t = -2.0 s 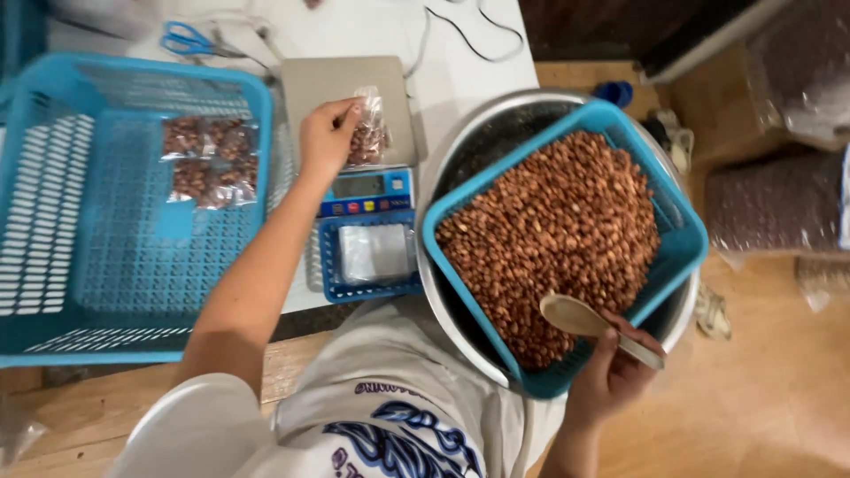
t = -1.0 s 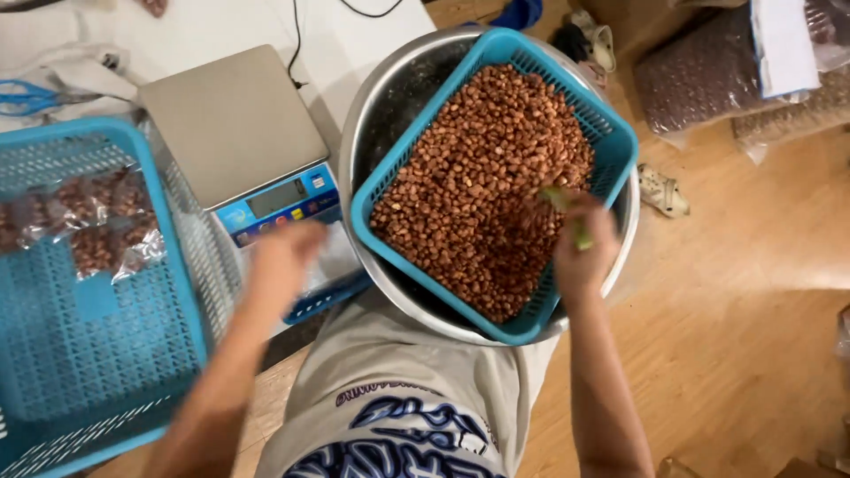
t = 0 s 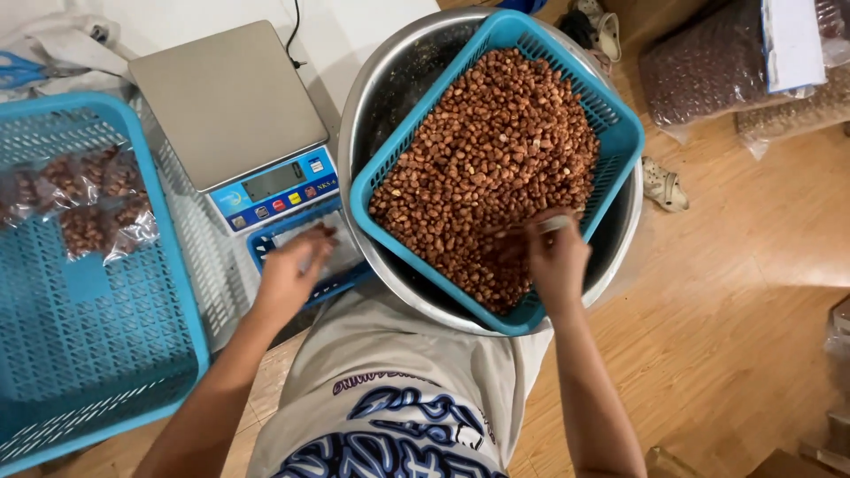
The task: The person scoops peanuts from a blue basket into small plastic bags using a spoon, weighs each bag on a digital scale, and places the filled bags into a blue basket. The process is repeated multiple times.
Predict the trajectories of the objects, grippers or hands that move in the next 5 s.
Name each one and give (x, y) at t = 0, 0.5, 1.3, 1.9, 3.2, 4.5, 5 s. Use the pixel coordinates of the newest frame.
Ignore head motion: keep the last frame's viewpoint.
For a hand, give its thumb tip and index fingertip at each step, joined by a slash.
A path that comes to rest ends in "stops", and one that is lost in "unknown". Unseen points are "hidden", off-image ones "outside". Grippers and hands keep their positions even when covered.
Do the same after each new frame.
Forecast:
beige plastic spoon: (538, 230) (532, 219) (542, 191) (589, 223) (517, 209) (568, 217) (525, 236)
small clear peanut bag: (323, 248) (430, 206) (461, 234) (215, 123) (222, 121) (222, 121) (227, 113)
small clear peanut bag: hidden hidden hidden hidden (327, 234) (406, 176) (175, 90)
left hand: (334, 248)/(337, 245) (426, 192)/(423, 189) (466, 222)/(458, 193) (241, 120)/(215, 101) (307, 194)/(312, 189) (402, 168)/(406, 152) (185, 75)/(173, 57)
right hand: (537, 223)/(541, 221) (542, 209)/(553, 204) (547, 181)/(562, 180) (591, 219)/(603, 217) (515, 209)/(529, 193) (574, 214)/(583, 210) (532, 228)/(539, 224)

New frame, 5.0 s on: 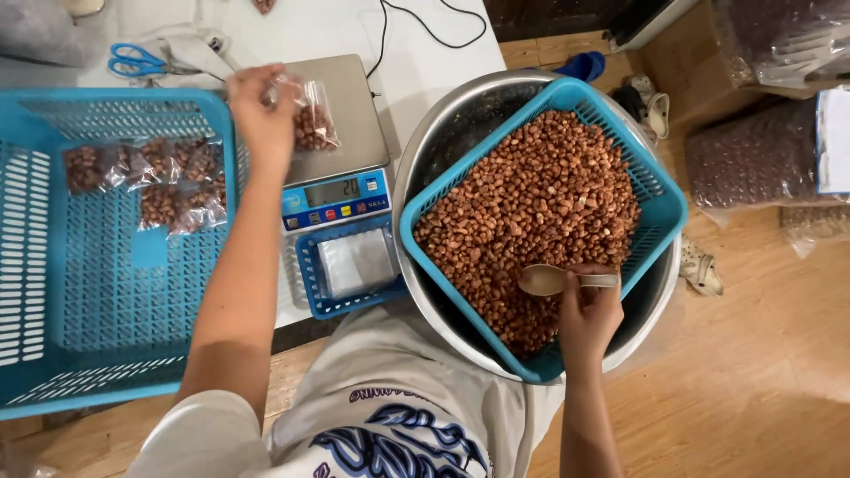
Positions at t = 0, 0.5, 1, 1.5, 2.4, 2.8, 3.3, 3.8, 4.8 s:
beige plastic spoon: (564, 280) (577, 263) (543, 253) (552, 260) (574, 281) (501, 289) (554, 308) (571, 274) (600, 258)
small clear peanut bag: (313, 122) (413, 208) (487, 307) (484, 314) (315, 141) (321, 142) stops
small clear peanut bag: (279, 96) (323, 128) (323, 128) (323, 128) (345, 122) (421, 312) (221, 249) stops
small clear peanut bag: hidden hidden hidden hidden hidden hidden hidden (357, 248) (526, 267)
left hand: (290, 85)/(285, 68) (387, 170)/(406, 172) (494, 285)/(506, 274) (500, 284)/(510, 278) (311, 108)/(328, 112) (429, 302)/(445, 272) (220, 247)/(217, 247) (371, 284)/(387, 258) (530, 267)/(533, 237)
right hand: (573, 273)/(581, 271) (587, 254)/(599, 260) (556, 245)/(568, 249) (559, 252)/(573, 256) (585, 272)/(599, 276) (514, 282)/(524, 287) (570, 298)/(581, 308) (570, 272)/(582, 271) (594, 244)/(608, 252)

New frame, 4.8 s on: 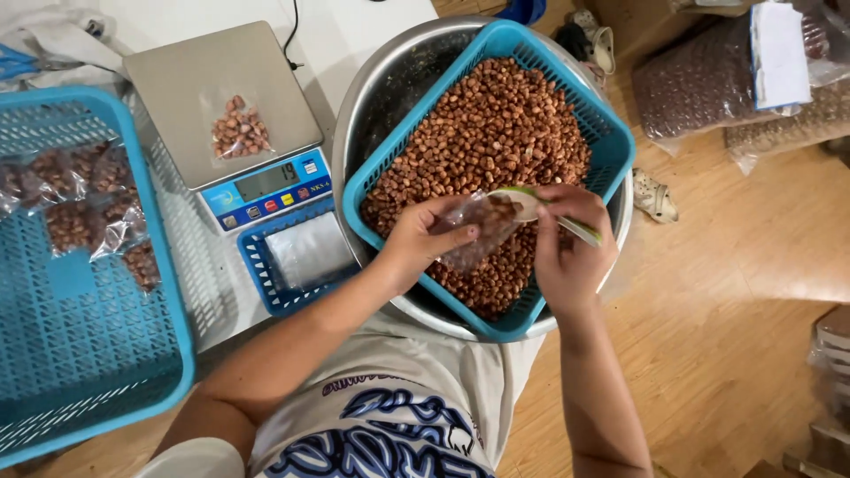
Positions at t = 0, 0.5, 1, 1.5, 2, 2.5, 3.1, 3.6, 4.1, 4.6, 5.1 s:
beige plastic spoon: (542, 212) (546, 221) (555, 240) (540, 247) (513, 220) (521, 212) (561, 206) (526, 221) (523, 221) (533, 237) (508, 251)
small clear peanut bag: (239, 129) (239, 129) (173, 98) (102, 266) (98, 276) stops
small clear peanut bag: (475, 231) (356, 178) (249, 134) (249, 134) (249, 134) (249, 134) (249, 134) (249, 134) (179, 59) (420, 287) (247, 152)
small clear peanut bag: hidden hidden hidden hidden (311, 238) (391, 211) (493, 244) (218, 136) (208, 150) stops
left hand: (477, 231)/(477, 199) (351, 159)/(351, 150) (166, 92)/(138, 66) (139, 241)/(112, 242) (330, 272)/(337, 260) (390, 207)/(383, 190) (497, 241)/(498, 211) (256, 120)/(260, 124) (170, 49)/(141, 38) (430, 261)/(442, 237) (250, 129)/(255, 130)
right hand: (534, 198)/(548, 205) (556, 206)/(573, 211) (560, 234)/(575, 234) (546, 240)/(559, 244) (503, 225)/(511, 219) (526, 206)/(538, 202) (567, 194)/(584, 197) (534, 208)/(551, 210) (529, 212)/(543, 214) (541, 228)/(557, 236) (515, 236)/(519, 238)

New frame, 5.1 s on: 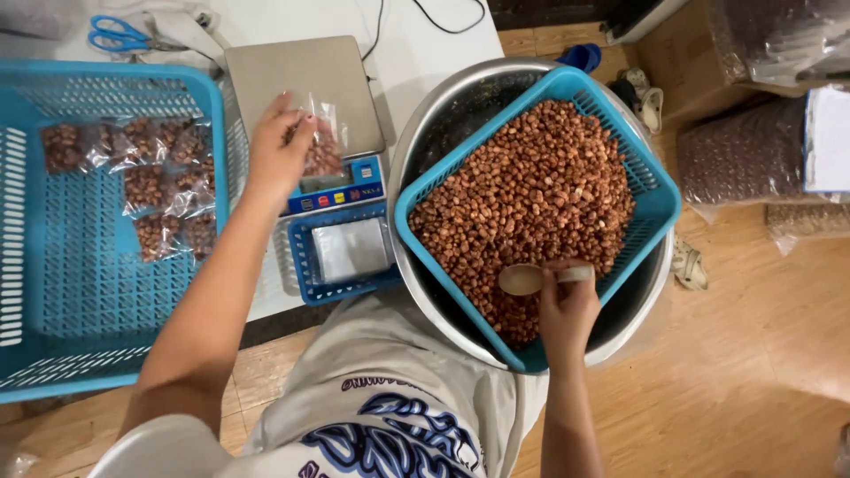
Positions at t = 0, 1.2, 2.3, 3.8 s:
beige plastic spoon: (543, 278) (556, 263) (576, 250) (620, 265)
small clear peanut bag: (316, 143) (326, 125) (326, 125) (204, 158)
small clear peanut bag: hidden (357, 242) (508, 254) (327, 123)
left hand: (324, 123)/(327, 125) (364, 265)/(374, 246) (519, 250)/(524, 221) (224, 163)/(226, 150)
right hand: (552, 265)/(556, 267) (561, 257)/(566, 257) (574, 242)/(577, 251) (628, 259)/(628, 263)

